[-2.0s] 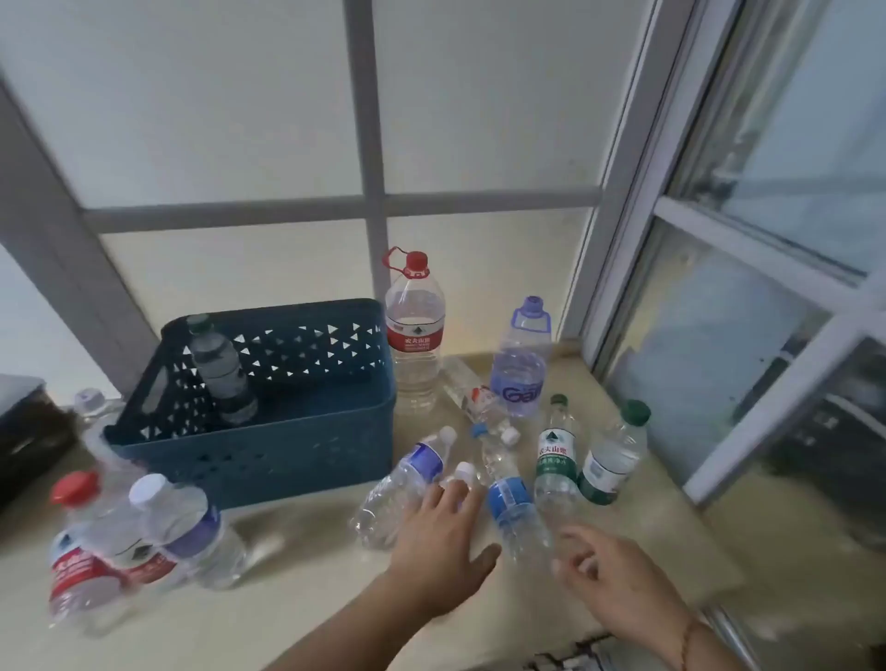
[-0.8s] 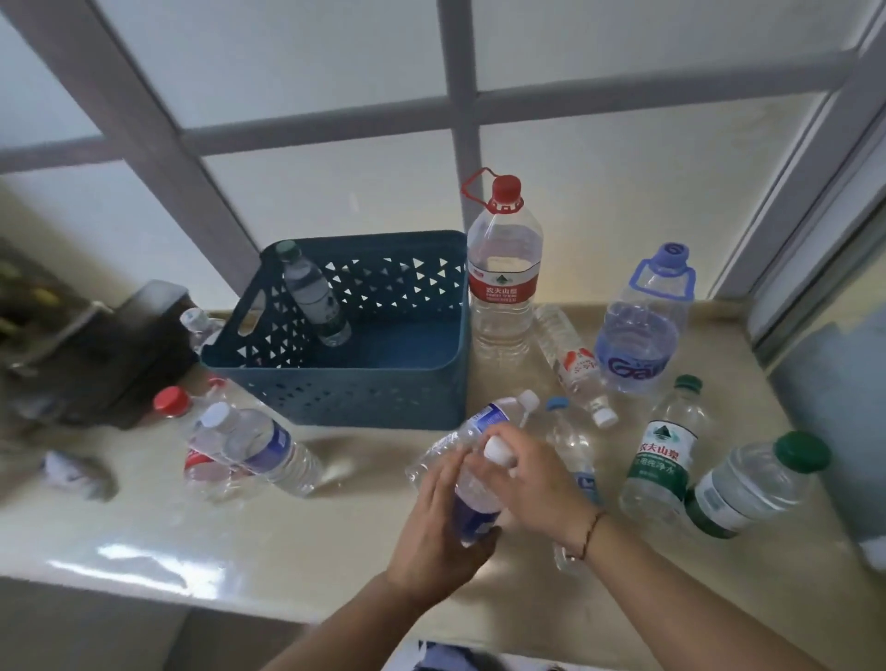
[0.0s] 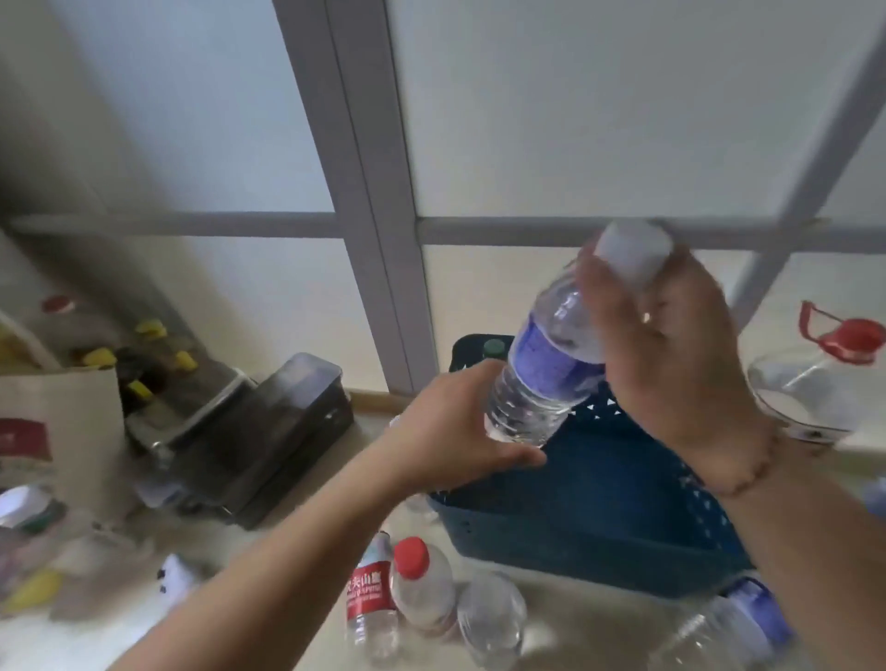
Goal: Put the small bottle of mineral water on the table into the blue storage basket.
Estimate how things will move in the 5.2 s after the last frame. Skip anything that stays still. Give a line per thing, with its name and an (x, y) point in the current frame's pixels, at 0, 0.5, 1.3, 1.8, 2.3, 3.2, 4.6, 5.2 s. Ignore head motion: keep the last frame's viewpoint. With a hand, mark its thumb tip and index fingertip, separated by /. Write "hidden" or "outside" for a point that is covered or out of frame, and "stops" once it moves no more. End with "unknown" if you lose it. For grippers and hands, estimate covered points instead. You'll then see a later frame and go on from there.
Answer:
purple-label bottle with white cap: (565, 346) (466, 459) (486, 490) (486, 490) (486, 490) (462, 484) stops
purple-label bottle with white cap: (727, 625) (727, 625) (727, 625) (767, 620) outside (514, 488) (515, 477) (515, 477)
white-label bottle with printed cap: (400, 446) (400, 446) (400, 446) (400, 446) (400, 446) hidden (419, 316) (468, 413)
left hand: (545, 454)/(528, 384) (453, 479)/(477, 390) (845, 627)/(841, 590) (799, 655)/(749, 584) outside/(838, 532) (465, 480)/(479, 440) (438, 378)/(413, 319) (474, 427)/(470, 404)
right hand: (590, 259)/(580, 265) (439, 429)/(447, 411) outside outside outside (488, 493)/(502, 464) (397, 277)/(401, 239) (470, 417)/(464, 388)

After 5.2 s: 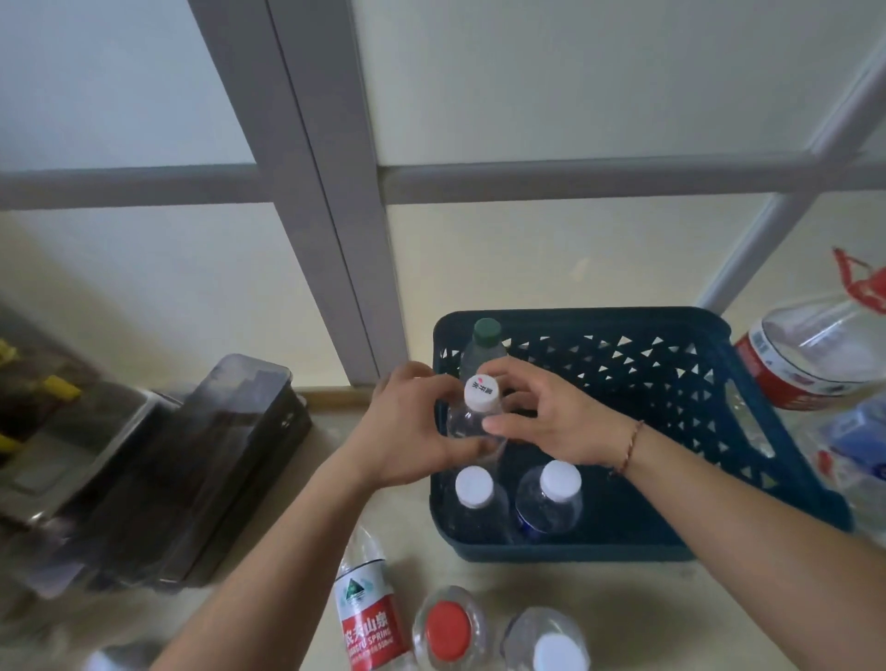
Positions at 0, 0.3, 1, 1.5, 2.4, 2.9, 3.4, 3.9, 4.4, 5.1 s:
white-label bottle with printed cap: (475, 418) (472, 436) (481, 432) stops
purple-label bottle with white cap: (547, 643) (547, 643) (547, 658) (703, 619) (600, 490) (621, 494) stops
small red-cap, red-label bottle: (448, 631) (448, 631) (448, 631) (448, 631) (448, 631) (448, 631) (456, 619) (571, 349) (535, 429) (538, 427)
small red-cap, red-label bottle: (370, 613) (370, 613) (370, 613) (370, 613) (370, 613) (370, 613) (370, 613) (370, 613) (370, 613) (370, 591)
left hand: (495, 442)/(474, 405) (498, 433)/(480, 404) outside outside/(705, 668) (597, 511)/(576, 481) outside/(370, 651) outside/(437, 617) (564, 422)/(541, 345) (521, 437)/(515, 424) (397, 565)/(319, 536)
right hand: (480, 424)/(468, 389) (488, 424)/(467, 408) outside/(525, 640) outside/(797, 589) (607, 522)/(613, 484) (511, 659)/(481, 572) (428, 643)/(419, 583) (571, 277)/(579, 236) (525, 438)/(531, 410) (399, 474)/(395, 468)

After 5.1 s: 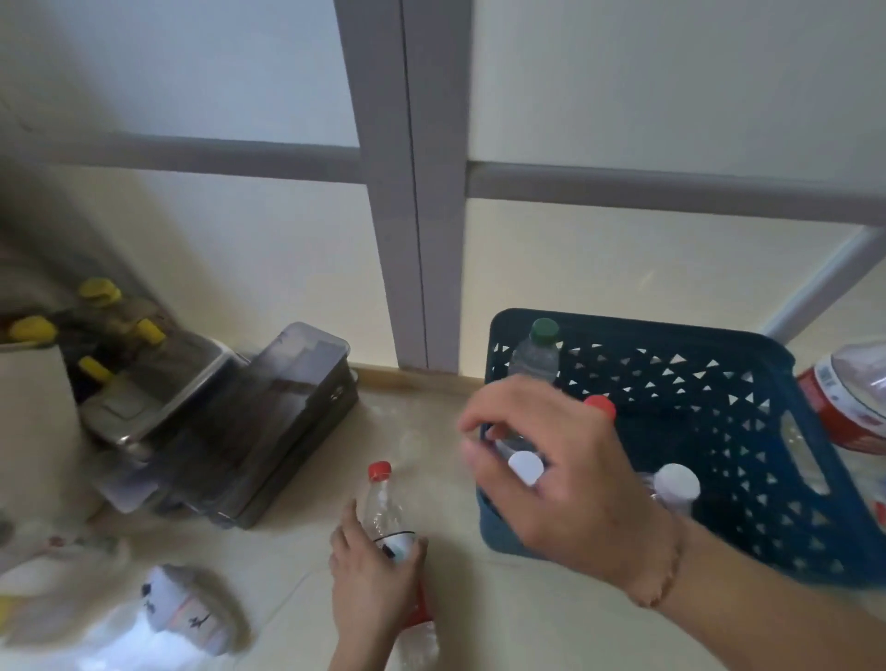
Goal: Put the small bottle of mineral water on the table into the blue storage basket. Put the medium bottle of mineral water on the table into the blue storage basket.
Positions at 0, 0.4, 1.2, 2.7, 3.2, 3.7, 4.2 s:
small red-cap, red-label bottle: (397, 560) (388, 577) (476, 403) (619, 428) (624, 453) stops
left hand: (426, 539)/(355, 501) (427, 625)/(377, 567) (460, 493)/(453, 429) (630, 452)/(682, 411) outside outside outside
right hand: (466, 437)/(464, 431) (354, 490)/(381, 460) (489, 313)/(482, 240) (651, 400)/(628, 408) outside outside outside

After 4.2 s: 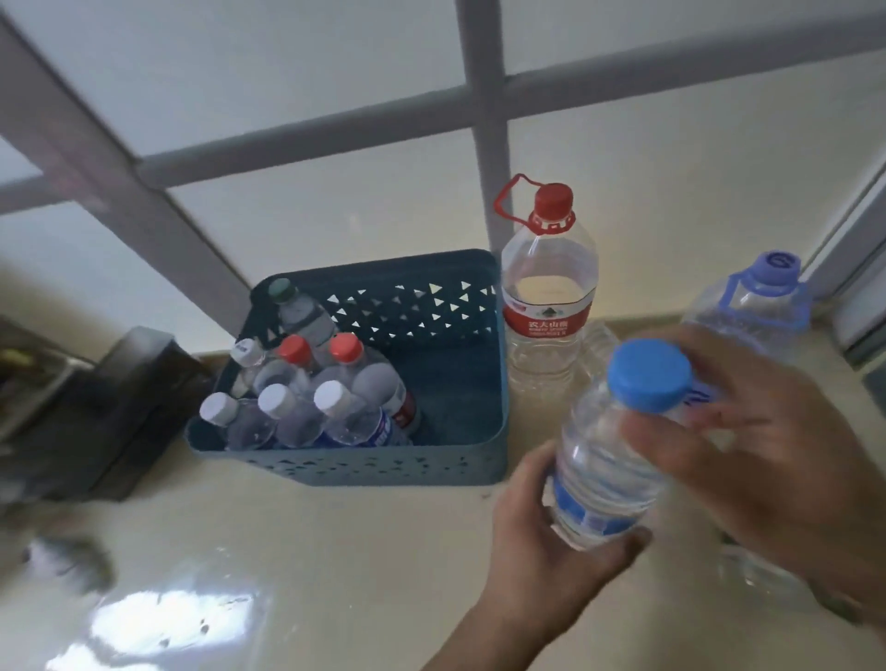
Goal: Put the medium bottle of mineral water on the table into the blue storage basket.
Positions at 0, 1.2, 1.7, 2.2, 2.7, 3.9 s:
purple-label bottle with white cap: (354, 418) (343, 414) (330, 408) stops
small red-cap, red-label bottle: (377, 385) (377, 385) (371, 368) (364, 369) (358, 363) (358, 363)
blue-cap, blue-label bottle: (612, 463) (400, 418) stops
green-cap bottle with green and white label: (765, 501) (765, 501) (765, 501) (765, 501) (765, 501) (723, 496)
left hand: (647, 538)/(593, 452) (348, 408)/(328, 392) (296, 342)/(303, 334) (312, 377)/(320, 352) (445, 340)/(452, 344) (736, 576)/(697, 455)
right hand: (628, 414)/(610, 359) (370, 421)/(392, 393) (313, 351)/(342, 329) (314, 364)/(340, 357) (463, 359)/(475, 318) (821, 530)/(877, 446)

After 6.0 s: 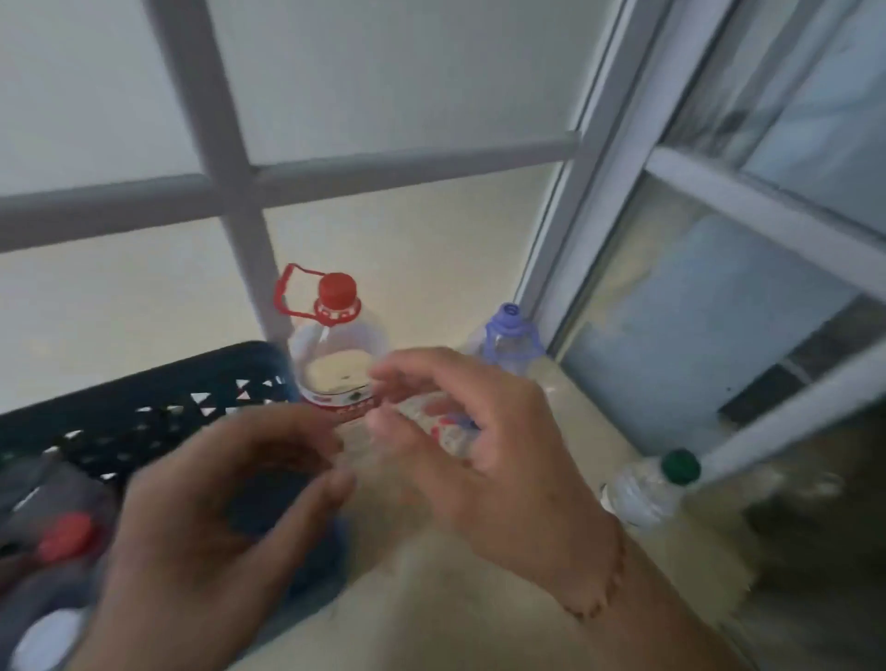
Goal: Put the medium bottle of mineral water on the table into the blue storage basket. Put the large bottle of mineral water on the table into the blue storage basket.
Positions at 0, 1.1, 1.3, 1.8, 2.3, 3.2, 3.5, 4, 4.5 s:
green-cap bottle with green and white label: (645, 493) (445, 355) (69, 367) (62, 450) stops
large bottle with red cap and handle: (338, 362) (338, 362) (338, 362) (338, 362) (338, 362) (333, 327) (274, 143) (159, 267) (170, 350)
left hand: (366, 492)/(347, 445) (447, 483)/(369, 346) (150, 450)/(98, 343) (62, 455)/(50, 408) (98, 419)/(82, 378) (373, 349)/(295, 243) (306, 331)/(237, 228) (202, 393)/(131, 280) (202, 397)/(120, 286)
right hand: (373, 411)/(369, 370) (529, 238)/(457, 164) outside (39, 437)/(26, 410) (25, 373)/(30, 321) (278, 257)/(296, 213) outside outside (3, 234)/(73, 181)

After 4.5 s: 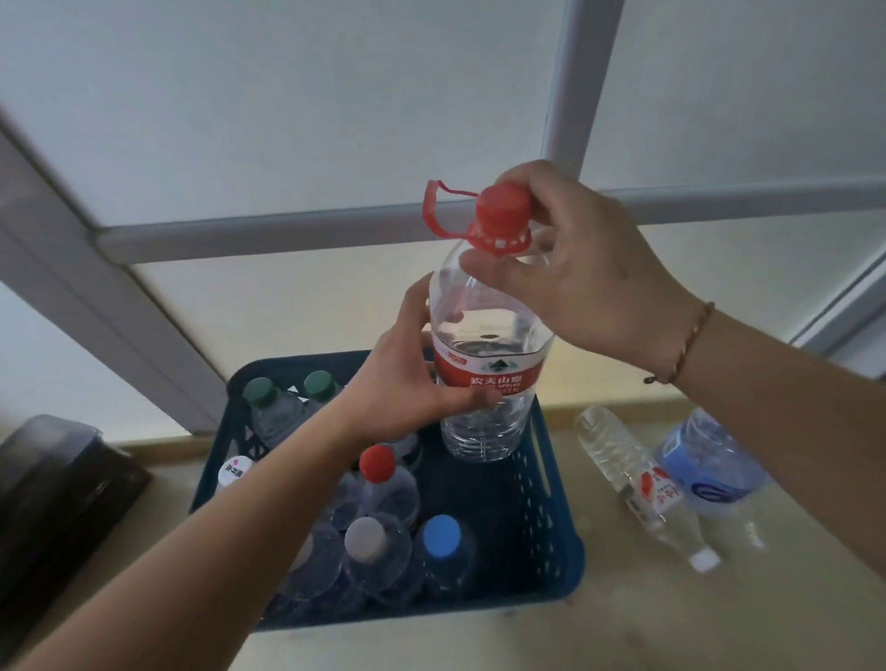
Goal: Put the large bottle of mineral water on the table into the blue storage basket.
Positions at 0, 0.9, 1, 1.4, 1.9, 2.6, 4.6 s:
large bottle with red cap and handle: (489, 346) (486, 452) (487, 451) (491, 449) (478, 393) (452, 392) (454, 405)
white-cap bottle with red and white label: (648, 487) (648, 487) (648, 487) (648, 487) (648, 487) (648, 487) (704, 552)
left hand: (496, 390)/(455, 283) (483, 503)/(476, 391) (484, 504)/(483, 374) (509, 497)/(501, 367) (491, 413)/(472, 309) (459, 430)/(431, 357) (518, 534)/(497, 468)
right hand: (456, 247)/(485, 205) (450, 468)/(478, 359) (457, 517)/(527, 339) (467, 501)/(513, 387) (469, 426)/(502, 328) (440, 424)/(489, 341) (809, 457)/(761, 447)

